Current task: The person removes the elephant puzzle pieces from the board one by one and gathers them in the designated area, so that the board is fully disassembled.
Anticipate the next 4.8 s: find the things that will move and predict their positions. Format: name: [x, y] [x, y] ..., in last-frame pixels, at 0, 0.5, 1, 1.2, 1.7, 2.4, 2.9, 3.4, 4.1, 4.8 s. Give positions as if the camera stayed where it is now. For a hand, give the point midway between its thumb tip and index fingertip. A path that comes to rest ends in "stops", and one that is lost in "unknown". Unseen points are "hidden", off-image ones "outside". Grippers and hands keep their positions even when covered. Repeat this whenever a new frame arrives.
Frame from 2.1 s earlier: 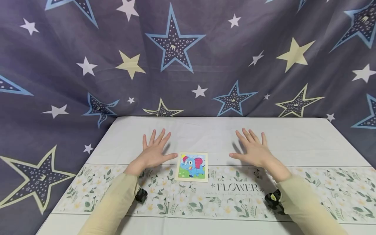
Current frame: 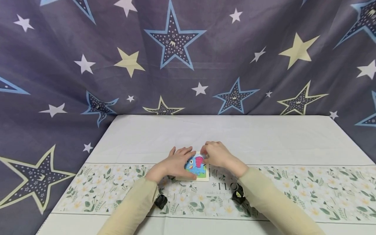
white and pink corner puzzle piece: [201, 158] [201, 158] [201, 158] [201, 157] [200, 158] [200, 157] [201, 157] [201, 156] [203, 156] [218, 153]
right hand: [198, 157] [197, 158] [198, 157] [198, 158] [198, 157] [197, 157] [197, 157] [198, 155] [200, 153] [216, 149]

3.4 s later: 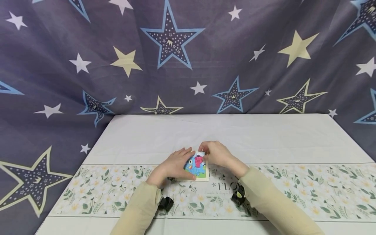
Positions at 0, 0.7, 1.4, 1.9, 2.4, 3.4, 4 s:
white and pink corner puzzle piece: [200, 156] [202, 156] [218, 153] [227, 153] [232, 154] stops
right hand: [197, 155] [199, 153] [215, 149] [224, 148] [228, 150] stops

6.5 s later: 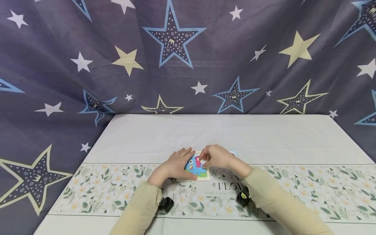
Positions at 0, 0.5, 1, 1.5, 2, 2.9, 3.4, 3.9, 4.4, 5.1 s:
pink and blue edge puzzle piece: [201, 164] [201, 164] [201, 163] [201, 163] [201, 162] [202, 163] [203, 161] [212, 157] [222, 155] [234, 157]
right hand: [198, 164] [197, 164] [197, 164] [197, 164] [197, 164] [198, 163] [199, 162] [208, 160] [217, 157] [230, 155]

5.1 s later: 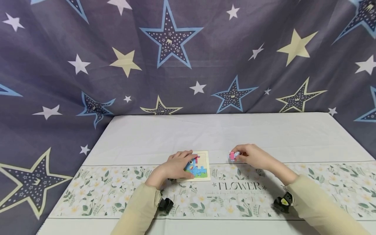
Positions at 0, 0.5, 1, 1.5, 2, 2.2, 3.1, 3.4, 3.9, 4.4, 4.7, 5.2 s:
pink and blue edge puzzle piece: [234, 156] [242, 158] [238, 165] [237, 167] stops
right hand: [230, 155] [237, 155] [235, 161] [235, 164] [234, 164] [234, 164] [229, 159] [222, 158] [210, 161] [201, 168] [199, 171] [199, 171]

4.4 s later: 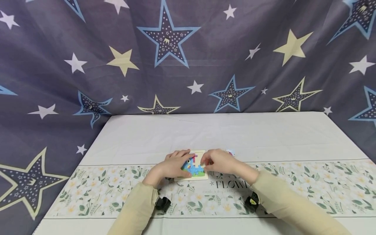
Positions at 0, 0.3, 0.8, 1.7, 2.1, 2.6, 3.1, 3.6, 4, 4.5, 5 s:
blue and green corner puzzle piece: [200, 172] [199, 172] [199, 172] [199, 171] [199, 171] [204, 169] [216, 168] [222, 170] [228, 174] [234, 178] [237, 180]
right hand: [198, 167] [196, 170] [196, 170] [196, 169] [196, 168] [202, 164] [212, 164] [219, 167] [225, 170] [231, 174] [234, 176]

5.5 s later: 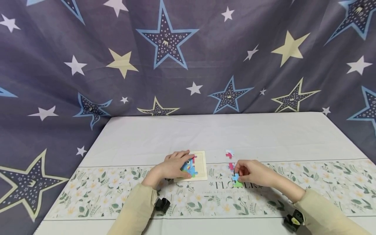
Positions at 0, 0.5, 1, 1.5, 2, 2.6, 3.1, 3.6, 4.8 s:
right hand: [232, 176] [232, 176] [233, 173] [224, 163] [210, 159] [195, 156] [190, 155] stops

